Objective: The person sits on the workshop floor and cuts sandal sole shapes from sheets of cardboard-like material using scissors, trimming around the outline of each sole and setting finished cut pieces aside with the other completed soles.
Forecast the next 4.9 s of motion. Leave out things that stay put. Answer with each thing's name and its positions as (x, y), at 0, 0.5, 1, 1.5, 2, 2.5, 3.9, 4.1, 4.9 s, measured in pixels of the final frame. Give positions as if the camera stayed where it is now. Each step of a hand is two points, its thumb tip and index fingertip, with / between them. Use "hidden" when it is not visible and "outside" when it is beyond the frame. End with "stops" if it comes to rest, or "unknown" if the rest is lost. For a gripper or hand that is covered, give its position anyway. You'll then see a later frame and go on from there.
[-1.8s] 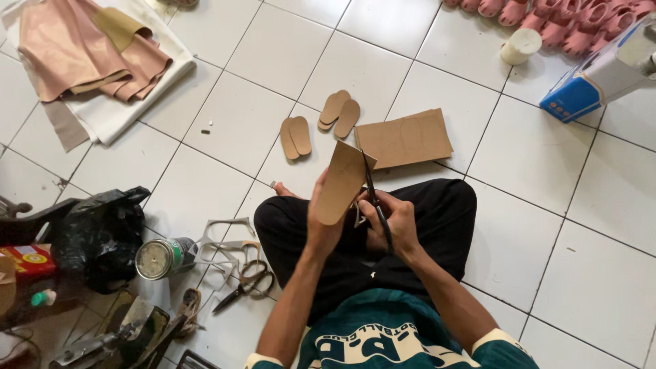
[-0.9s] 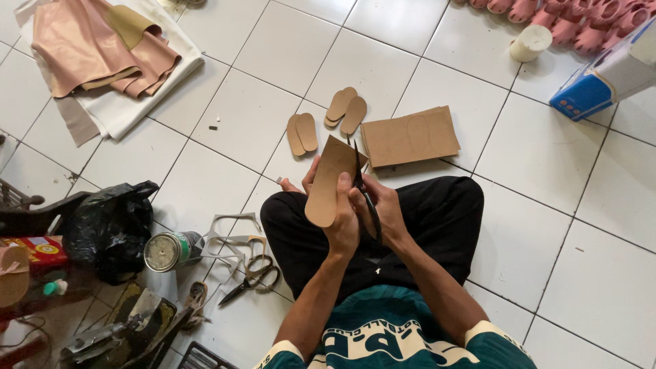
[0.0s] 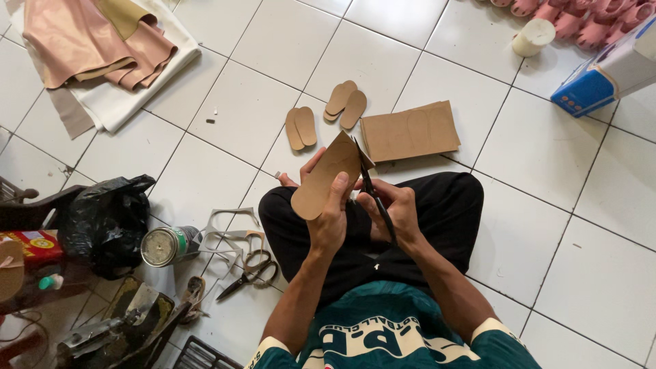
rounded cardboard sole: (326, 177) (327, 176) (324, 181) (319, 175) (318, 176) (319, 178) (320, 166) stops
left hand: (342, 176)/(324, 151) (340, 171)/(325, 151) (341, 175)/(328, 153) (334, 167)/(323, 147) (335, 171)/(326, 153) (337, 175)/(332, 158) (339, 170)/(337, 166) (337, 172)/(335, 167) (335, 175)/(333, 170)
right hand: (358, 197)/(358, 189) (357, 191)/(357, 190) (358, 198)/(357, 190) (356, 197)/(351, 186) (348, 192)/(350, 177) (351, 193)/(352, 182) (354, 190)/(352, 180) (356, 195)/(354, 185) (354, 205)/(354, 202)

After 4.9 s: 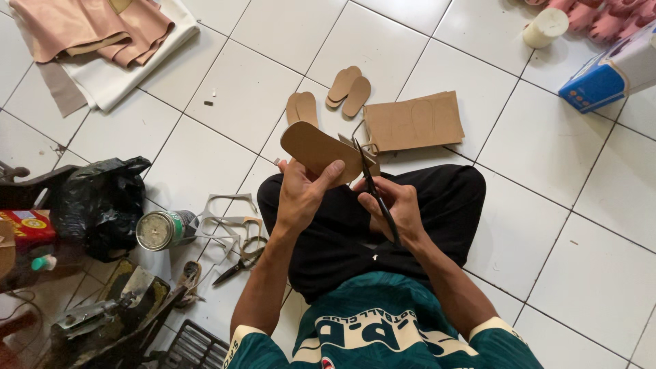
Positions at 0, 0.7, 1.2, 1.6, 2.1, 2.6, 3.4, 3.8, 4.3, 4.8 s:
black scissors: (373, 189) (374, 192) (375, 195) (377, 194) (378, 197) (390, 188) (389, 206) (400, 173) (392, 186) (389, 205)
rounded cardboard sole: (321, 154) (322, 152) (323, 150) (323, 149) (321, 150) (309, 156) (316, 182) (303, 158) (320, 173) (325, 188)
left hand: (340, 164)/(337, 159) (338, 165)/(332, 155) (338, 166)/(332, 154) (338, 166)/(332, 154) (335, 166)/(330, 153) (327, 164)/(329, 155) (335, 192)/(334, 177) (311, 163)/(313, 151) (331, 177)/(327, 169) (341, 196)/(337, 184)
right hand: (358, 196)/(358, 192) (361, 203)/(363, 197) (363, 205)/(366, 201) (365, 205)/(368, 204) (366, 207)/(370, 205) (374, 201)/(384, 178) (382, 229)/(386, 197) (379, 191)/(387, 179) (373, 202)/(383, 178) (395, 217)/(388, 195)

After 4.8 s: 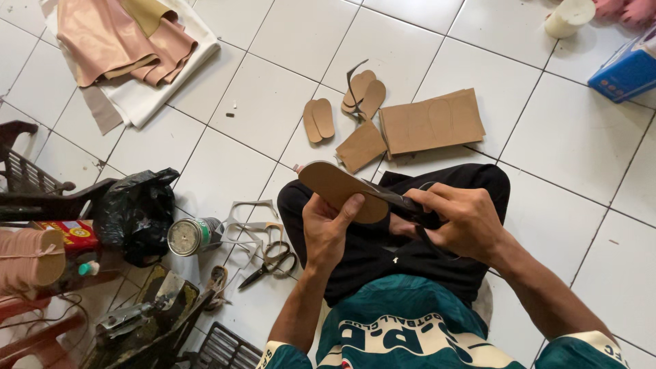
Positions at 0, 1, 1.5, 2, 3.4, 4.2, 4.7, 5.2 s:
black scissors: (408, 206) (424, 186) (423, 152) (416, 166) (405, 204) (409, 188) (430, 203) (441, 177)
rounded cardboard sole: (343, 192) (338, 176) (374, 190) (360, 182) (363, 210) (354, 192) (380, 86) (380, 86)
cardboard piece with thin trailing strip: (360, 147) (360, 147) (360, 147) (360, 147) (360, 147) (360, 147) (360, 147) (370, 134)
left hand: (359, 199)/(354, 187) (343, 185)/(346, 175) (377, 210)/(377, 192) (359, 190)/(344, 167) (358, 198)/(352, 182) (341, 187)/(334, 169) (366, 84)/(343, 66) (362, 131)/(356, 124)
right hand: (415, 219)/(406, 196) (406, 207)/(412, 190) (392, 173)/(402, 154) (397, 177)/(398, 164) (384, 215)/(390, 197) (387, 200)/(394, 187) (410, 208)/(415, 200) (422, 180)/(429, 173)

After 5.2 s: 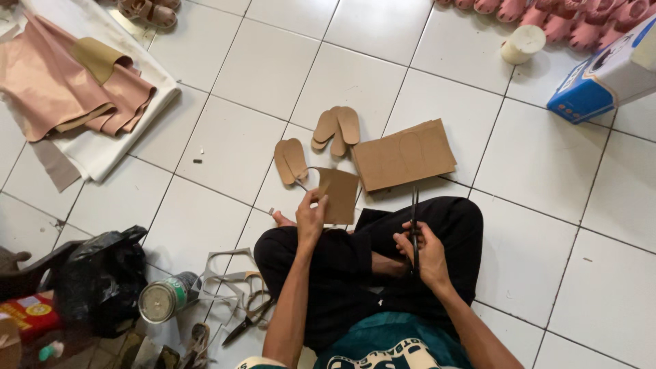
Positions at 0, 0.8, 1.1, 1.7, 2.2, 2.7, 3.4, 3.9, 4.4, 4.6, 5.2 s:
black scissors: (414, 232) (364, 258) (363, 269) (368, 272) (373, 269) (375, 268) (383, 270) (383, 270) (388, 275) (388, 275) (382, 261)
cardboard piece with thin trailing strip: (337, 196) (296, 203) (312, 216) (317, 222) (328, 232) (340, 229) (347, 234) (349, 234) (352, 247) (352, 247) (355, 255)
left hand: (329, 189)/(322, 181) (300, 228)/(292, 206) (313, 244)/(308, 224) (315, 246)/(301, 219) (327, 254)/(313, 226) (333, 233)/(325, 214) (343, 247)/(332, 224) (334, 233)/(329, 218) (341, 247)/(339, 231) (342, 247)/(339, 231) (343, 248)/(342, 236)
right hand: (395, 237)/(401, 227) (354, 271)/(353, 246) (352, 285)/(351, 252) (357, 282)/(359, 276) (361, 278)/(361, 271) (369, 281)/(364, 256) (365, 272)/(363, 257) (368, 274)/(367, 265) (369, 280)/(367, 261) (369, 278)/(367, 264) (362, 289)/(368, 261)

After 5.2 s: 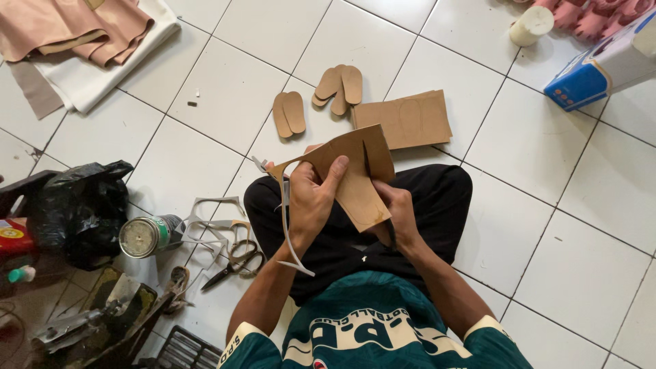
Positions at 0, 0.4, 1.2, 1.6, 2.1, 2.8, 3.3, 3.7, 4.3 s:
black scissors: (376, 190) (374, 190) (378, 194) (380, 195) (382, 200) (380, 201) (380, 182) (358, 179) (357, 177)
cardboard piece with thin trailing strip: (354, 172) (353, 178) (355, 188) (355, 197) (353, 203) (343, 206) (340, 167) (312, 163) (314, 171)
left hand: (344, 160)/(343, 153) (346, 164)/(346, 160) (354, 174)/(353, 166) (355, 180)/(352, 179) (357, 186)/(349, 188) (353, 189)/(343, 187) (345, 172)/(340, 151) (332, 159)/(306, 137) (337, 170)/(313, 145)
right hand: (354, 213)/(362, 190) (357, 206)/(362, 189) (370, 199)/(370, 192) (371, 198)/(372, 196) (372, 201)/(372, 196) (371, 209)/(369, 200) (368, 188)/(367, 186) (347, 186)/(345, 174) (344, 183)/(345, 172)

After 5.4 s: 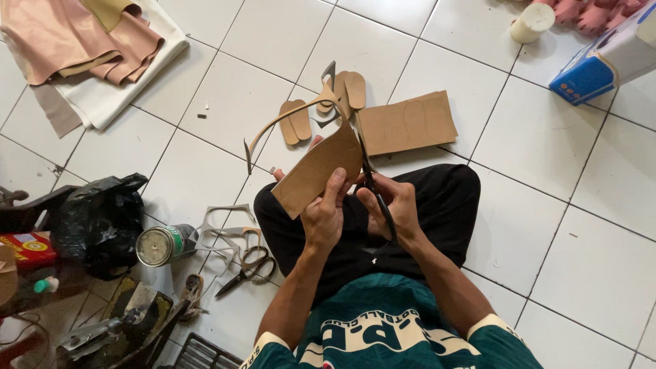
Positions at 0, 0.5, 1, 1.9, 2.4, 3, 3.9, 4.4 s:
cardboard piece with thin trailing strip: (318, 171) (317, 168) (309, 158) (313, 166) (314, 158) (316, 161) (316, 158) (318, 155)
left hand: (338, 172)/(320, 142) (337, 173)/(325, 143) (328, 159)/(327, 151) (334, 169)/(332, 160) (330, 165)/(330, 157) (333, 167)/(333, 163) (332, 170)/(331, 165) (331, 160)/(326, 152)
right hand: (358, 192)/(356, 184) (359, 196)/(361, 192) (353, 192)/(350, 177) (356, 196)/(354, 187) (353, 196)/(356, 191) (355, 196)/(354, 185) (358, 203)/(360, 198) (357, 199)/(350, 186)

